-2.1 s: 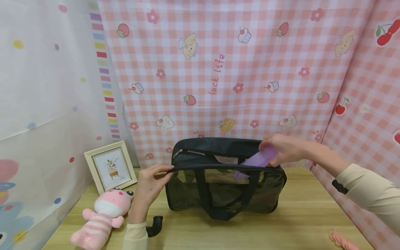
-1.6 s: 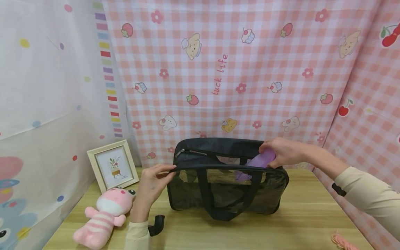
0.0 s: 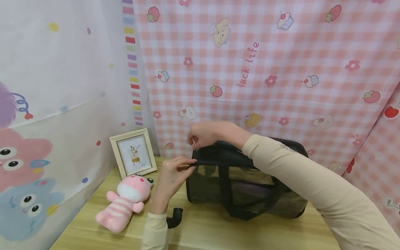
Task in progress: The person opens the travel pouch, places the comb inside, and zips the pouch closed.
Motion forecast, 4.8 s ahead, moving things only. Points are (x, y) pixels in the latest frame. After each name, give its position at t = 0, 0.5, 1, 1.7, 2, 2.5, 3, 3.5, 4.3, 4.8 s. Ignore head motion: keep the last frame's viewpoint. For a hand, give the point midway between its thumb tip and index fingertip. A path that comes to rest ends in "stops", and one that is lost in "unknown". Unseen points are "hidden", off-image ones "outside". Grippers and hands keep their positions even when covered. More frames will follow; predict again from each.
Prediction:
right hand: (191, 147) (197, 150) (200, 144) (200, 143) (203, 142) (215, 139) (220, 140) (225, 142) (237, 144) (240, 144)

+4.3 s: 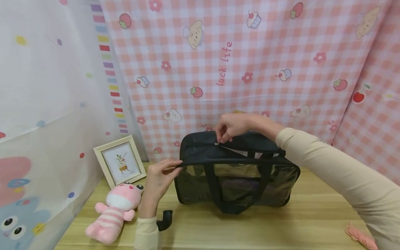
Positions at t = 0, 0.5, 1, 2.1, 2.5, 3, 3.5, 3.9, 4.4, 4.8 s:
right hand: (219, 141) (221, 142) (231, 143) (245, 142) (253, 144) (255, 144) (257, 144) (260, 145) (267, 148) (269, 149)

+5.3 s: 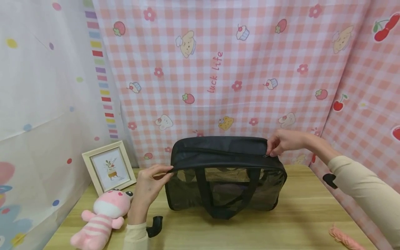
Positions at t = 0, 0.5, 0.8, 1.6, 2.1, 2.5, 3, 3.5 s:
right hand: (265, 154) (268, 155) (270, 155) (278, 160) (282, 163) (282, 165) (282, 171) unknown

